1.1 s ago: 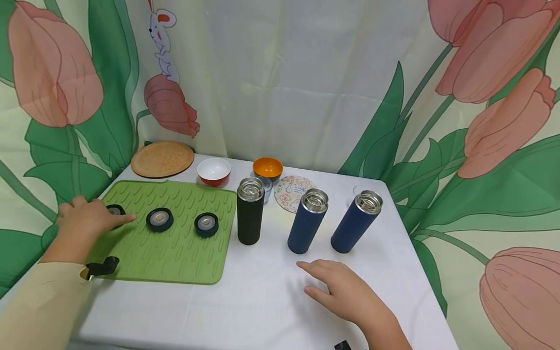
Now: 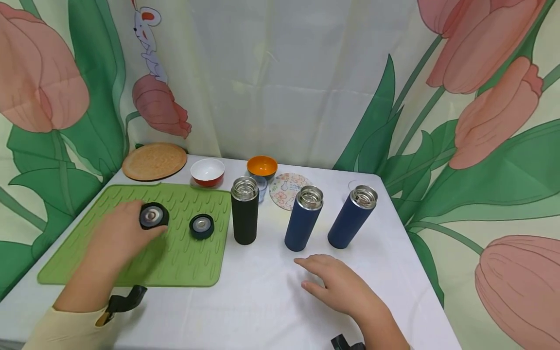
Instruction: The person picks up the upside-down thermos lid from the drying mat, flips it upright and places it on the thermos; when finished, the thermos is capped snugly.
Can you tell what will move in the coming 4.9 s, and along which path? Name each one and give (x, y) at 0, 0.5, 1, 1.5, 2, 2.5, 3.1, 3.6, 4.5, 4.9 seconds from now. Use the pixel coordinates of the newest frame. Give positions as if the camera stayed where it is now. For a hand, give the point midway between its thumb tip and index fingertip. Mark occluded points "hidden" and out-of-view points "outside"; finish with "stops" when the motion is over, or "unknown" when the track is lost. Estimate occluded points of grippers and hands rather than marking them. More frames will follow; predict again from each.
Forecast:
black thermos lid with steel top: (153, 216) (235, 247) (263, 243) (268, 245) (268, 249) (272, 247) (268, 259) (266, 258) (273, 247) (271, 248)
left hand: (157, 220) (240, 247) (269, 246) (273, 250) (274, 254) (272, 252) (273, 253) (272, 254) (279, 249) (280, 253)
right hand: (301, 274) (294, 258) (278, 252) (272, 250) (272, 252) (278, 249) (279, 256) (278, 254) (279, 245) (277, 247)

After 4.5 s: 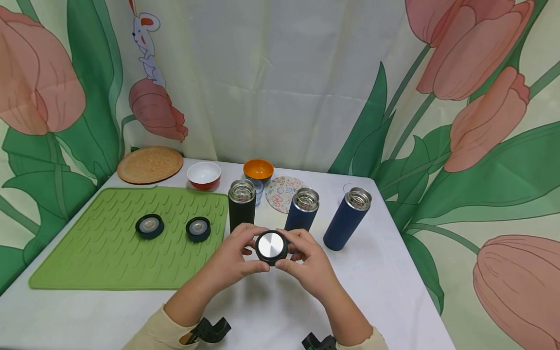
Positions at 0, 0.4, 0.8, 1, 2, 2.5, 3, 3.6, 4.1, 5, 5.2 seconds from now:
black thermos lid with steel top: (271, 247) (269, 248) (269, 248) (266, 248) (237, 248) (226, 199) (242, 184) stops
left hand: (276, 250) (277, 254) (276, 254) (273, 254) (244, 250) (233, 201) (247, 185) stops
right hand: (277, 246) (274, 248) (273, 249) (273, 246) (242, 206) (241, 209) (242, 208) (242, 208) (242, 208) (242, 211) (240, 212)

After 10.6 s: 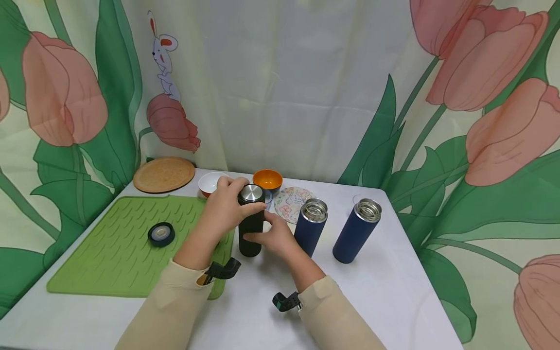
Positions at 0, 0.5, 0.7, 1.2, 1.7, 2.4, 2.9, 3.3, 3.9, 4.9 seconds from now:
left hand: (259, 195) (258, 196) (257, 198) (257, 196) (258, 197) (258, 200) (256, 200) (255, 200) (222, 226) (158, 236)
right hand: (249, 224) (250, 225) (251, 226) (249, 227) (249, 225) (250, 226) (249, 224) (252, 222) (276, 241) (298, 265)

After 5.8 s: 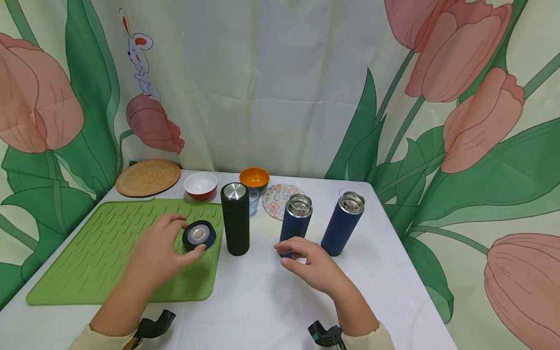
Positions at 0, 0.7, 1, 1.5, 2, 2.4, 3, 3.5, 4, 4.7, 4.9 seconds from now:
navy blue thermos lid: (199, 235) (260, 249) (267, 250) (270, 250) (265, 247) (266, 250) (266, 249) (269, 255) (266, 255) (265, 258) (267, 260)
left hand: (197, 239) (261, 253) (268, 253) (269, 251) (265, 247) (268, 251) (269, 250) (274, 260) (271, 261) (271, 264) (274, 265)
right hand: (280, 256) (272, 248) (271, 250) (272, 252) (267, 256) (268, 255) (272, 248) (270, 259) (302, 236) (297, 229) (296, 225)

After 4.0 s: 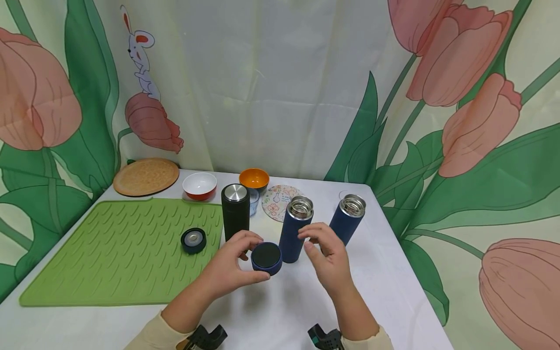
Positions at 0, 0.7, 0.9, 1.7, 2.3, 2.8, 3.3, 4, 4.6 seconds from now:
navy blue thermos lid: (267, 258) (266, 260) (268, 262) (280, 252) (298, 197) stops
left hand: (272, 263) (272, 266) (274, 267) (287, 256) (303, 196) (302, 197) (304, 195) stops
right hand: (303, 238) (297, 230) (296, 227) (292, 226) stops

